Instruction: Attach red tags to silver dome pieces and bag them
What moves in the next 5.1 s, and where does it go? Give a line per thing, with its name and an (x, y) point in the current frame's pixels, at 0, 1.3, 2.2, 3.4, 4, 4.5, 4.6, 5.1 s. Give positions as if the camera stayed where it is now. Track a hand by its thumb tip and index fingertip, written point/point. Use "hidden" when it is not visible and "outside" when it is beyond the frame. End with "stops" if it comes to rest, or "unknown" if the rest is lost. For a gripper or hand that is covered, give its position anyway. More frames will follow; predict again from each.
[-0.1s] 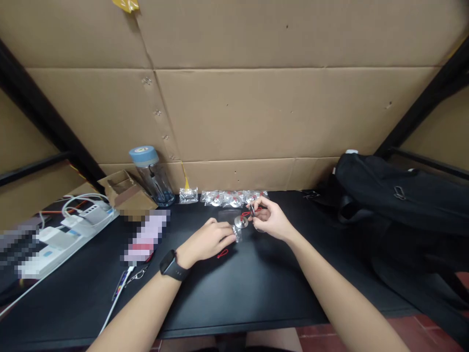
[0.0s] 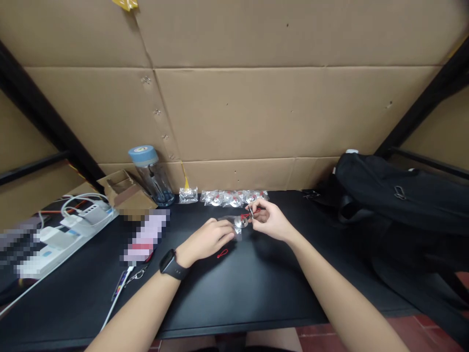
silver dome piece with red tag: (251, 211) (252, 231) (238, 233) hidden (229, 226) (228, 221) stops
left hand: (234, 235)/(236, 239) (230, 242)/(239, 238) (222, 243)/(239, 245) (215, 241)/(233, 245) (208, 242)/(231, 246) (203, 245)/(229, 252) (204, 242)/(228, 249) (222, 233)/(221, 231)
right hand: (252, 224)/(255, 214) (249, 240)/(248, 233) (242, 239)/(239, 236) unknown

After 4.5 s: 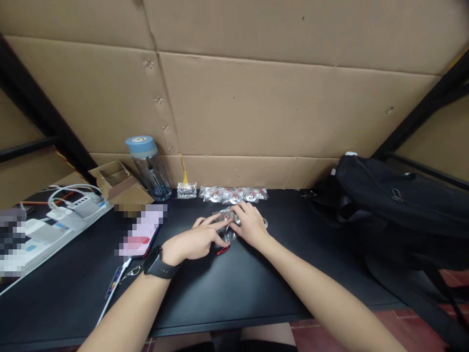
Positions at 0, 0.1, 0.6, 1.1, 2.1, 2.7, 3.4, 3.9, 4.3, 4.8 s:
silver dome piece with red tag: (228, 218) (228, 216) (227, 216) (228, 218) (226, 211) (224, 207) (221, 202) stops
small clear plastic bag: (228, 224) (227, 223) (229, 222) (228, 216) (226, 211) (215, 201) (221, 202) stops
red loop tag: (223, 250) (223, 250) (223, 250) (223, 250) (223, 250) (223, 250) (228, 250) (230, 218) (231, 218) hidden
silver dome piece: hidden hidden hidden hidden (239, 221) (239, 221) (262, 227) (251, 219) (236, 217) (234, 219)
left hand: (203, 241)/(229, 249) (204, 239)/(228, 246) (223, 229)/(221, 228) (219, 218)/(218, 210) (220, 212)/(222, 208) (220, 199)/(218, 191) (226, 249)/(223, 251) (234, 219)/(235, 218) (232, 219)/(233, 220) (229, 219)/(231, 219)
right hand: (231, 223)/(230, 213) (233, 221)/(232, 212) (237, 226)/(236, 225) (239, 218)/(237, 213) (238, 211)/(233, 206) (261, 228)/(252, 214) (263, 234)/(254, 224) (252, 229)/(245, 213) (237, 228)/(238, 208) (233, 234)/(236, 211)

